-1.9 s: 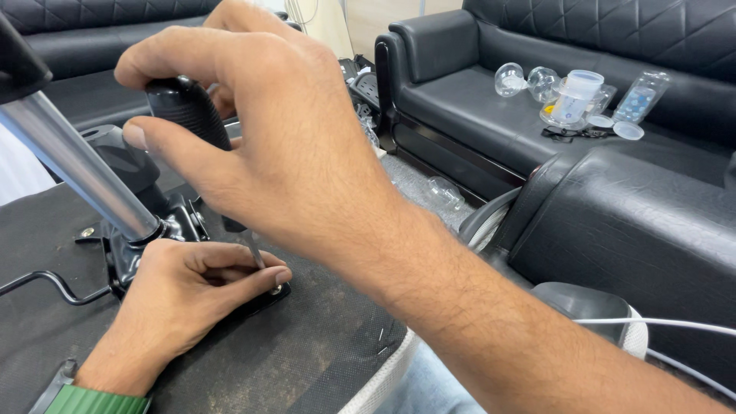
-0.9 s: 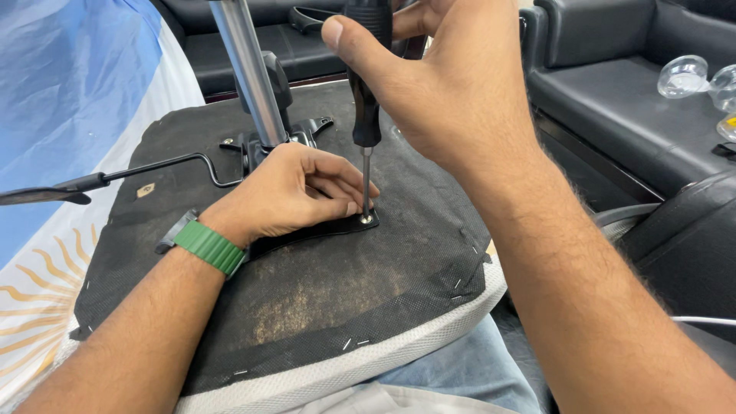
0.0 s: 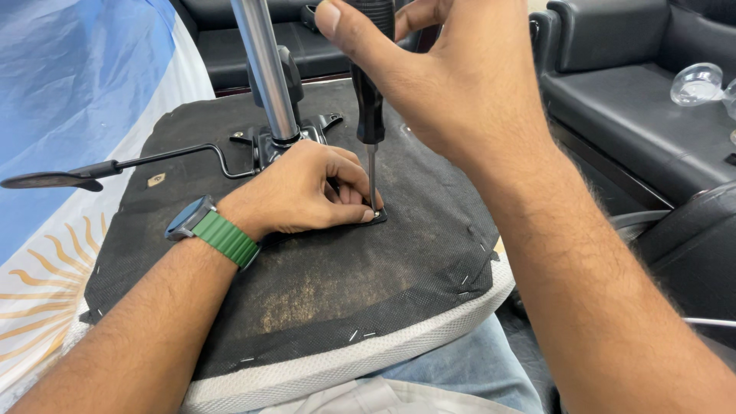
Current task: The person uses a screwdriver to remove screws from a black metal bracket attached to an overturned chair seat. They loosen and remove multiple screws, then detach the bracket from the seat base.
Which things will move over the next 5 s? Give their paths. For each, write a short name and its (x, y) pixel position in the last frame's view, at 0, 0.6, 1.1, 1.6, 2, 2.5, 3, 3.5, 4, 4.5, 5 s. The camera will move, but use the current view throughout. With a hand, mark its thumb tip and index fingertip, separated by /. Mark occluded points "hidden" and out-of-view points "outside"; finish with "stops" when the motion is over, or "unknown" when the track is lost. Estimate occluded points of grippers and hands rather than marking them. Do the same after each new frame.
black-handled screwdriver: (370, 103) (374, 98) (375, 97) (365, 103) (372, 100) (370, 109) (371, 113) (371, 98) stops
right hand: (358, 40)/(405, 46) (364, 3)/(375, 17) (374, 10)/(382, 27) (342, 33)/(362, 4) (364, 28)/(365, 30) (338, 35)/(356, 31) (348, 34)/(363, 36) (368, 23)/(378, 43) (360, 5)/(384, 43) (329, 13)/(350, 14) (325, 26)/(361, 20)

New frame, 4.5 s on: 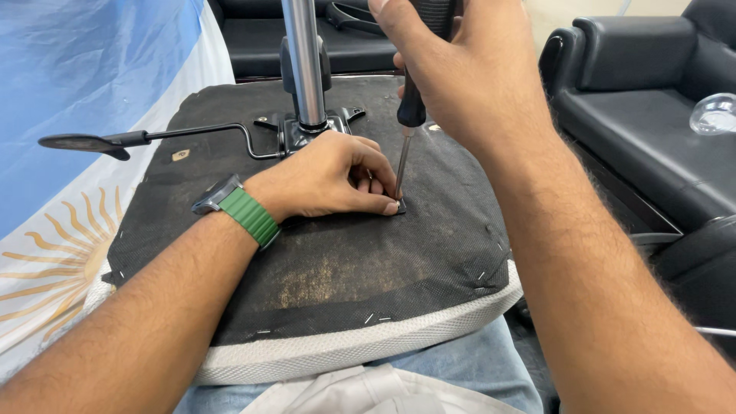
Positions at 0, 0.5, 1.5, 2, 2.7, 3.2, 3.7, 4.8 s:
right hand: (385, 6)/(401, 10) (379, 18)/(410, 17) (394, 18)/(410, 30) (383, 17)/(415, 34) (396, 7)/(403, 30) outside/(417, 23) (397, 7)/(424, 27) (388, 7)/(414, 6)

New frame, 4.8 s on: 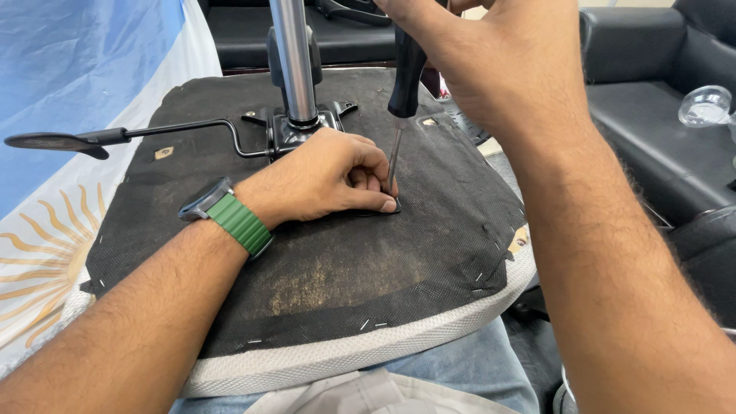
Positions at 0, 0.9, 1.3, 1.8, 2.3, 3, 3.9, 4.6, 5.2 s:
left hand: (393, 210)/(386, 193) (398, 212)/(382, 199) (393, 212)/(383, 201) (392, 212)/(389, 203) (396, 214)/(378, 202) (400, 215)/(372, 199) (400, 214)/(374, 198) (394, 215)/(392, 203) (396, 215)/(370, 197)

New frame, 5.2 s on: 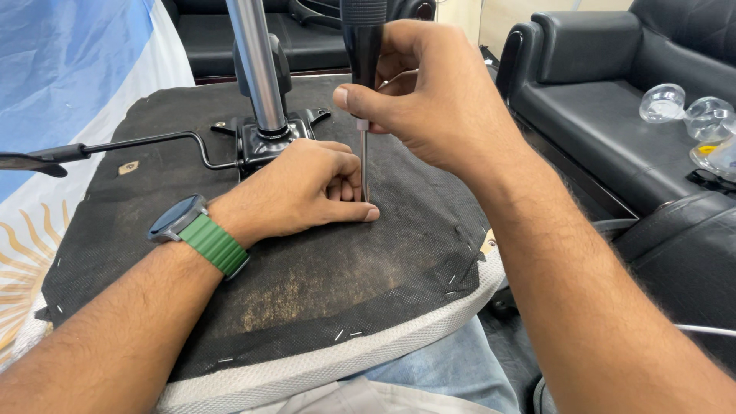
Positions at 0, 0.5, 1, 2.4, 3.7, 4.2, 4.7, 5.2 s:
black-handled screwdriver: (363, 78) (371, 80) (373, 86) (395, 67) (378, 113) (359, 103) (347, 104) (331, 116)
short metal screw: (366, 205) (368, 207) (374, 187) (315, 88) (319, 94) (322, 102) (303, 96) (278, 106)
left hand: (374, 218)/(347, 202) (364, 215)/(376, 206) (376, 194)/(350, 182) (321, 91)/(317, 74) (316, 97)/(325, 80) (317, 104)/(312, 100) (295, 91)/(298, 94) (272, 101)/(275, 103)
right hand: (342, 94)/(365, 75) (335, 94)/(358, 89) (358, 104)/(359, 76) (404, 28)/(381, 49) (374, 69)/(365, 104) (329, 82)/(325, 106) (316, 86)/(308, 100) (290, 111)/(283, 110)

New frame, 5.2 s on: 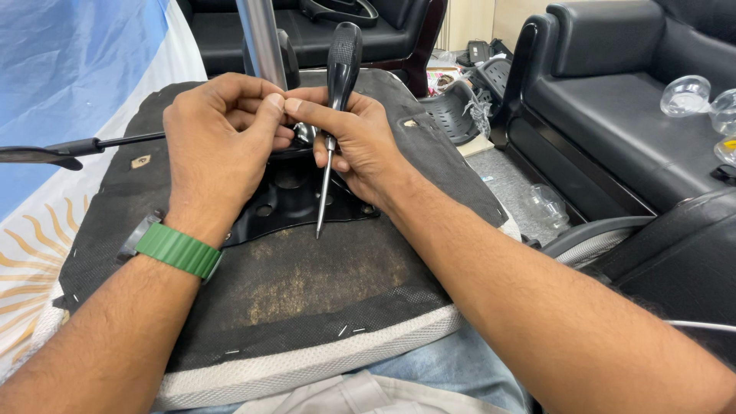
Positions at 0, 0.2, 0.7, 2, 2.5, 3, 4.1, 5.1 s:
black-handled screwdriver: (336, 109) (333, 107) (307, 100) (36, 156) outside outside outside (198, 78)
short metal screw: (283, 100) (281, 106) hidden hidden outside outside hidden hidden
chair seat with black bracket and metal post: (294, 207) (294, 207) (294, 207) (294, 207) (294, 207) (294, 207) (294, 207) (309, 197)
left hand: (276, 95)/(279, 96) (273, 104)/(277, 100) (203, 153)/(193, 151) outside/(7, 150) outside outside outside (130, 232)/(164, 232)
right hand: (295, 104)/(288, 104) (292, 104)/(287, 104) (266, 92)/(260, 92) outside outside outside outside (177, 24)/(203, 61)

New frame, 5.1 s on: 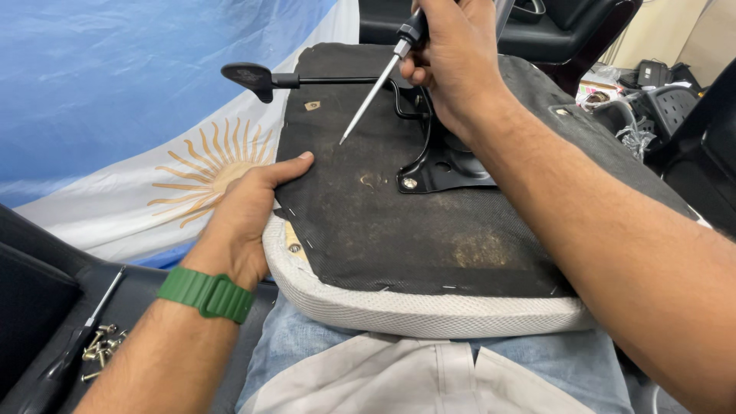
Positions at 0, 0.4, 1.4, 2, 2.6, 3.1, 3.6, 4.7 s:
black-handled screwdriver: (412, 32) (453, 37) (428, 49) (427, 52) (419, 43) (423, 45) (409, 40) (413, 59)
short metal screw: (409, 183) (409, 183) (396, 178) (392, 181) stops
left hand: (305, 159)/(323, 168) (311, 144)/(285, 120) (413, 156)/(416, 141) (413, 152)/(412, 133) (408, 155)/(408, 144) (409, 158)/(411, 147) (407, 157)/(409, 147) (406, 145)/(408, 134)
right hand: outside/(422, 17) outside/(457, 30) outside outside (390, 43)/(405, 37) (401, 37)/(409, 56) (394, 40)/(406, 29) (380, 59)/(395, 38)

